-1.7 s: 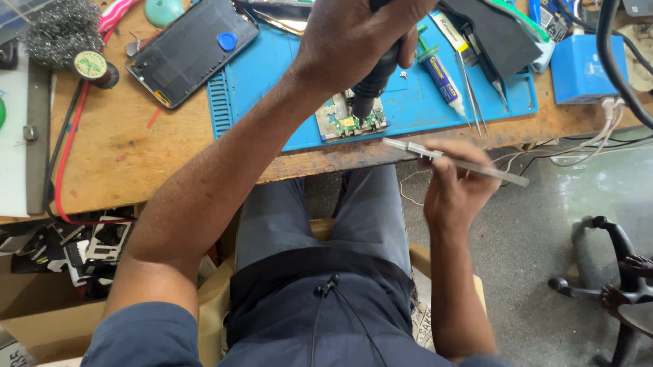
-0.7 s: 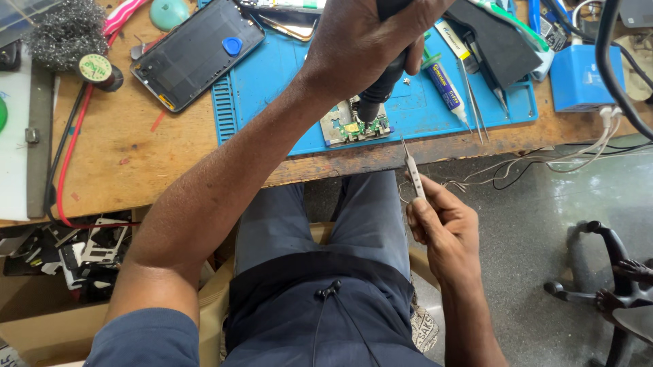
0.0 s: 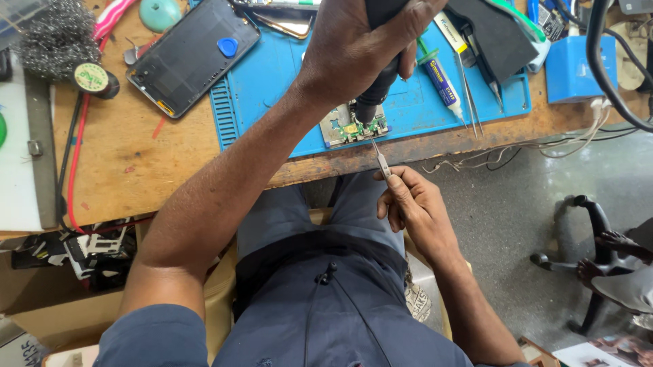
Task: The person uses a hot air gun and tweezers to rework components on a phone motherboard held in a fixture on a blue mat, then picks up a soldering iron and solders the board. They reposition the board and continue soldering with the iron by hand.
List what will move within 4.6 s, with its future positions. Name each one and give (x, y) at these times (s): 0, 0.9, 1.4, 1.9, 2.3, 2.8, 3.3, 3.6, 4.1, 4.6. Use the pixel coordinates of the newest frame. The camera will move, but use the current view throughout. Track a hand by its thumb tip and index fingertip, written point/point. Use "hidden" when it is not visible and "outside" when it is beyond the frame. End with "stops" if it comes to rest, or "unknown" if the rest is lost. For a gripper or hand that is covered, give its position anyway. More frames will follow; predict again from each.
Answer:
left hand: (429, 10)/(440, 7) (416, 25)/(422, 19) (415, 24)/(424, 15) (416, 21)/(423, 15) (415, 24)/(425, 22) (413, 24)/(418, 32) (417, 28)/(424, 32) (414, 28)/(423, 34) (419, 27)/(425, 35) (422, 29)/(430, 36)

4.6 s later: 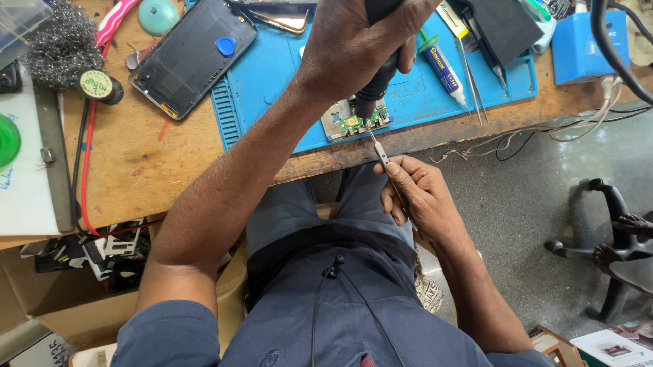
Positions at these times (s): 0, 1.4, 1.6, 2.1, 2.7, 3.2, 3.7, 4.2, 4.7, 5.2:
flat silver tweezers: (392, 176) (390, 178) (391, 178) (392, 178) (394, 177) (433, 193) (499, 131) (411, 190) (405, 182) (404, 180)
left hand: (427, 7)/(436, 15) (420, 10)/(430, 11) (419, 11)/(429, 11) (420, 12)/(431, 8) (421, 6)/(428, 15) (423, 4)/(426, 14) outside outside/(436, 4) outside/(435, 7) outside/(436, 6)

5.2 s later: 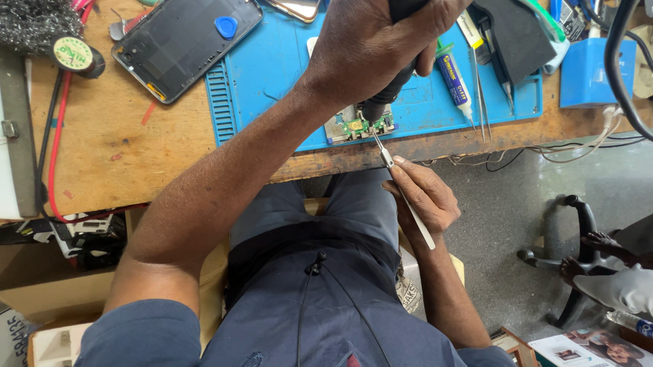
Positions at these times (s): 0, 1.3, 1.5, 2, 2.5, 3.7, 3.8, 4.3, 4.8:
flat silver tweezers: (401, 190) (398, 191) (435, 171) (466, 79) (437, 66) (442, 62) (442, 62) (458, 66) (454, 200)
left hand: (453, 8)/(464, 21) (456, 12)/(468, 19) (451, 13)/(461, 22) (452, 9)/(463, 19) (455, 9)/(460, 24) (454, 14)/(453, 28) stops
right hand: (382, 180)/(394, 168) (380, 184)/(391, 173) (423, 180)/(430, 158) (447, 74)/(441, 77) (416, 65)/(421, 59) (418, 62)/(421, 60) (416, 63)/(419, 59) (437, 67)/(440, 62) (447, 201)/(454, 187)

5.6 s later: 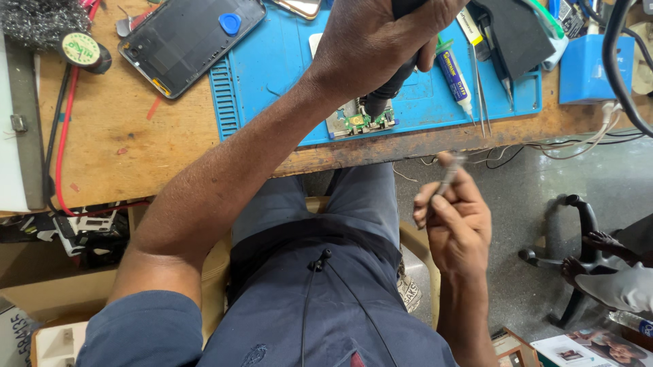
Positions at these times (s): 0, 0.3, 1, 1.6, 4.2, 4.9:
flat silver tweezers: (441, 192) (405, 187) (393, 184) stops
left hand: (453, 9)/(462, 19) (452, 9)/(455, 21) (457, 7)/(463, 19) (460, 10)/(458, 27) (463, 20)/(472, 18) (457, 20)/(468, 22)
right hand: (440, 201)/(444, 165) (402, 185)/(392, 173) (390, 173)/(376, 171) stops

